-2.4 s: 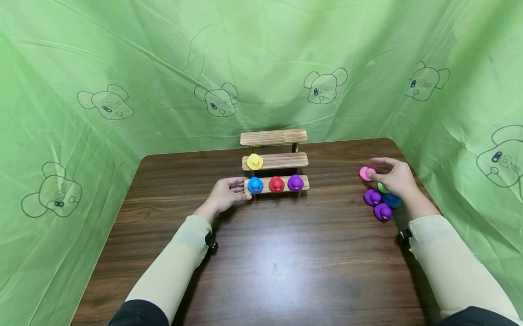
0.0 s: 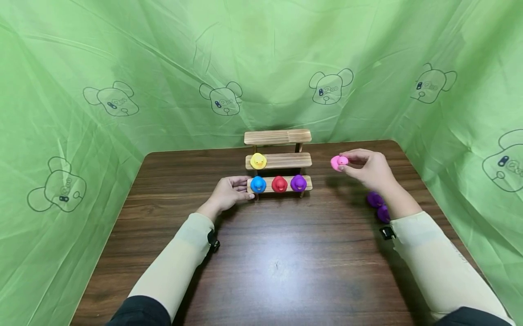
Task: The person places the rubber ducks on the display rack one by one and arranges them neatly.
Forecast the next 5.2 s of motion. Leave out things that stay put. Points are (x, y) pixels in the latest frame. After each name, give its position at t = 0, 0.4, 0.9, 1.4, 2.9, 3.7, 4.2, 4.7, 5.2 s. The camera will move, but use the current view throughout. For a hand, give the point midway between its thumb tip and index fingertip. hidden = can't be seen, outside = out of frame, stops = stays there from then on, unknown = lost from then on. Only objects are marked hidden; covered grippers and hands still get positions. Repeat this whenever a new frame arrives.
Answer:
pink rubber duck: (339, 163) (325, 160) (305, 158) (290, 159) (279, 159) stops
right hand: (340, 161) (326, 159) (305, 158) (289, 158) (277, 158) (297, 157) (344, 157) (382, 168) (394, 174)

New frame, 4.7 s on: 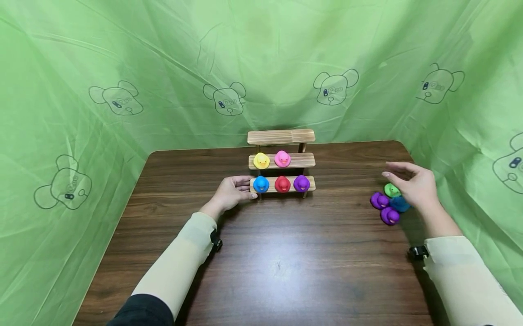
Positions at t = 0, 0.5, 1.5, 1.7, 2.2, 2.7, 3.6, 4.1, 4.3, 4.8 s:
green rubber duck: (392, 190) (392, 190) (389, 188) (390, 188) (390, 188) (388, 183) (353, 169) (329, 160) (320, 159) (305, 159)
right hand: (387, 169) (399, 175) (393, 187) (392, 188) (392, 187) (390, 181) (354, 167) (330, 159) (320, 157) (305, 157)

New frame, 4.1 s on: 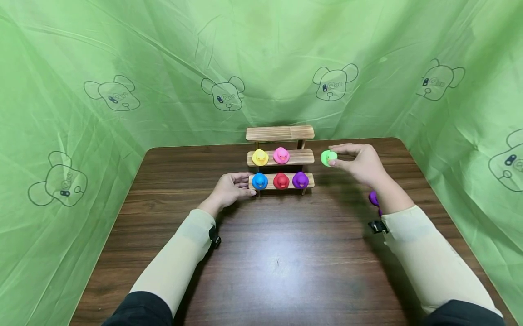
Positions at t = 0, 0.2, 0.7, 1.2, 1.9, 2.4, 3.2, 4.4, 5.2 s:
green rubber duck: (328, 158) (320, 157) (304, 157) stops
purple rubber duck: (373, 198) (373, 198) (373, 198) (373, 198) (373, 198) (373, 198) (373, 198) (378, 197) (374, 183)
right hand: (329, 156) (320, 154) (304, 155) (302, 154) (318, 155) (338, 162) (380, 184) (379, 197) (375, 181)

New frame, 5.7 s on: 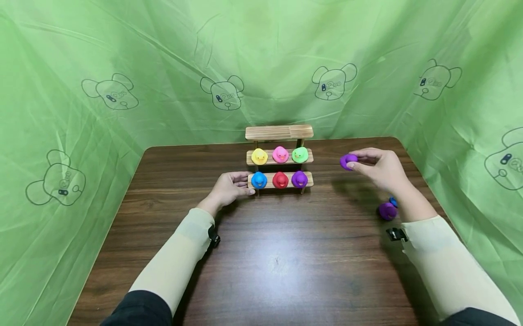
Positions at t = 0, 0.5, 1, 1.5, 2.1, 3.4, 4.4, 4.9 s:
purple rubber duck: (349, 162) (319, 144) (293, 133) (272, 129) (258, 130) stops
right hand: (350, 160) (318, 142) (291, 130) (268, 126) (254, 128) (281, 129) (360, 168) (400, 185)

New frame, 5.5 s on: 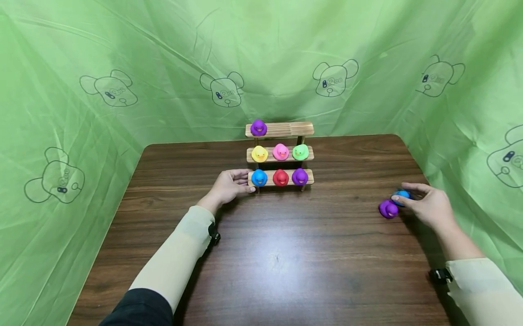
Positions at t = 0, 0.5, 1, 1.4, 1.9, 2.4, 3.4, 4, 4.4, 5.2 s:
blue rubber duck: (401, 197) (402, 197) (400, 191) (385, 177) (354, 155) (322, 136) (282, 126) stops
right hand: (400, 193) (400, 196) (400, 190) (388, 175) (356, 152) (323, 133) (279, 122) (279, 123) (288, 122) (353, 153)

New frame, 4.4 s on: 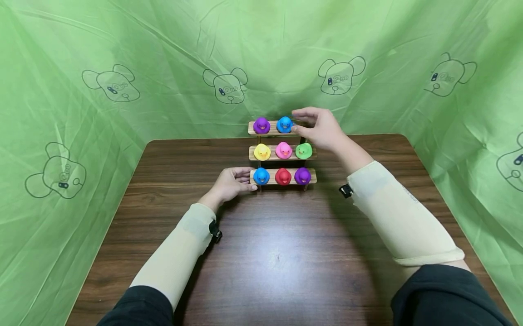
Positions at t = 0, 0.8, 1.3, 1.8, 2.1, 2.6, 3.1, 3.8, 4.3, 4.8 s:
purple rubber duck: (392, 210) (392, 210) (392, 210) (392, 210) (392, 211) (393, 211) (393, 210) (363, 168) (335, 140) (314, 126)
right hand: (291, 120) (357, 153) (387, 178) (395, 201) (395, 207) (393, 212) (395, 209) (363, 168) (334, 138) (315, 123)

